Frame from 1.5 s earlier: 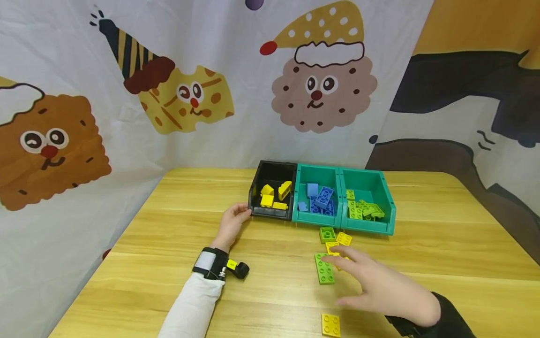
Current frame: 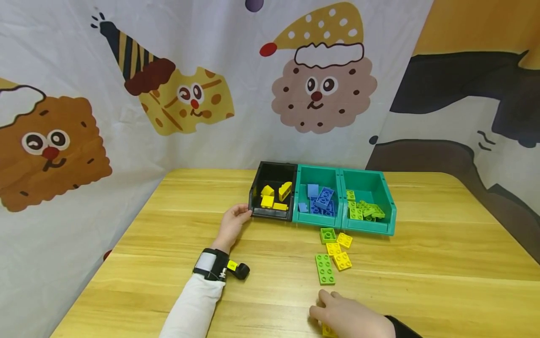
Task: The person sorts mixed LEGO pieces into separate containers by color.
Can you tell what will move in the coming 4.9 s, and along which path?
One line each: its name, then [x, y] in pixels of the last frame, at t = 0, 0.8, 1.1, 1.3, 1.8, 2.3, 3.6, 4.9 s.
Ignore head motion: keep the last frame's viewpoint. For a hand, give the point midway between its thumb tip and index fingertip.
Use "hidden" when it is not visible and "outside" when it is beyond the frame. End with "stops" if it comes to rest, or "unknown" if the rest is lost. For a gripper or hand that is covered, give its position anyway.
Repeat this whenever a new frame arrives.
yellow rectangular brick: [327, 330] [325, 335] [321, 334] [317, 334] [321, 294] [329, 259] [283, 208] [278, 199]
right hand: outside outside outside outside [320, 301] [327, 264] [282, 211] [274, 207]

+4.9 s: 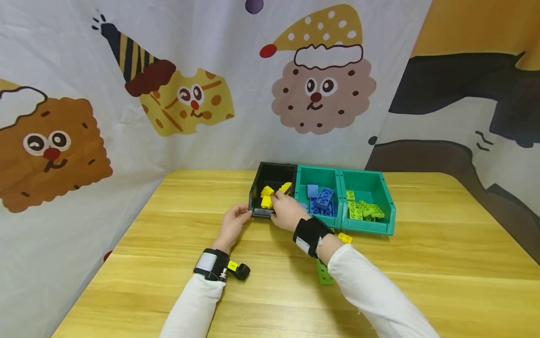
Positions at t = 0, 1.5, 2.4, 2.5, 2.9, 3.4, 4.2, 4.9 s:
right hand: [274, 207] [277, 219] [288, 240] [291, 238] [313, 242] [336, 258] [338, 263] [341, 264]

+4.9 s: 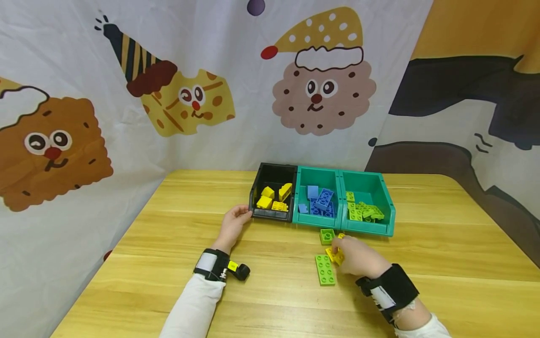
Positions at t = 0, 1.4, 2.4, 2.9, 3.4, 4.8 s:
yellow square brick: [338, 257] [301, 210] [275, 204] hidden hidden [280, 202]
right hand: [341, 265] [299, 213] [277, 205] [275, 203] [273, 206] [281, 205]

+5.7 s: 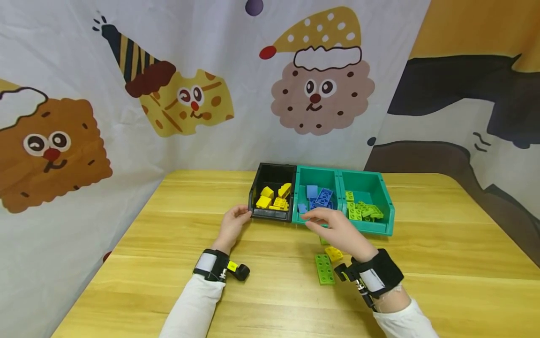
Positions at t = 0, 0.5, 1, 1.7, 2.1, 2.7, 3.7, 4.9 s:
yellow square brick: [334, 253] [334, 253] [334, 253] [331, 258] [330, 262] [331, 261] [337, 251] [344, 225]
right hand: [306, 222] [319, 233] [325, 248] [323, 269] [324, 271] [332, 263] [335, 257] [351, 232]

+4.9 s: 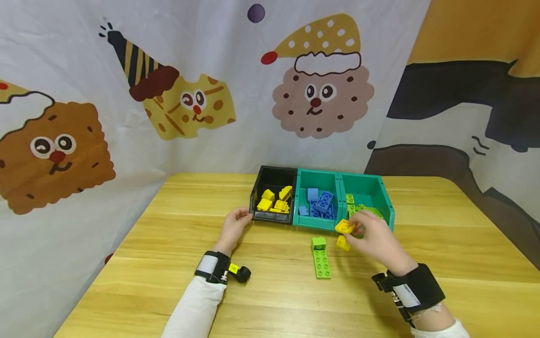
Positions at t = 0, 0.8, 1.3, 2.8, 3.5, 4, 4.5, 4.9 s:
yellow square brick: [344, 227] [301, 194] [287, 202] [277, 202] stops
right hand: [352, 234] [306, 200] [289, 205] [277, 214] [280, 216] [290, 234] [307, 244] [323, 233]

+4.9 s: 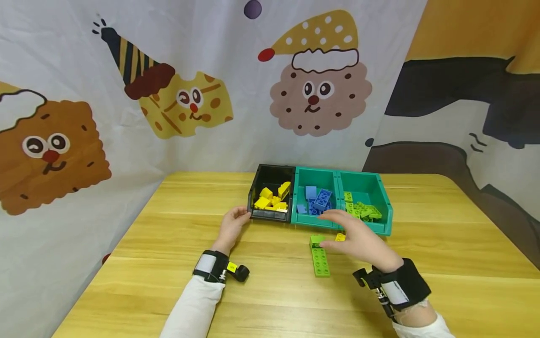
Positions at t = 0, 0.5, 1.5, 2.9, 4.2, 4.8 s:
green square brick: [317, 241] [317, 241] [318, 243] [332, 225] [361, 196] [356, 200]
right hand: [322, 231] [317, 255] [315, 246] [332, 224] [361, 194] [361, 197]

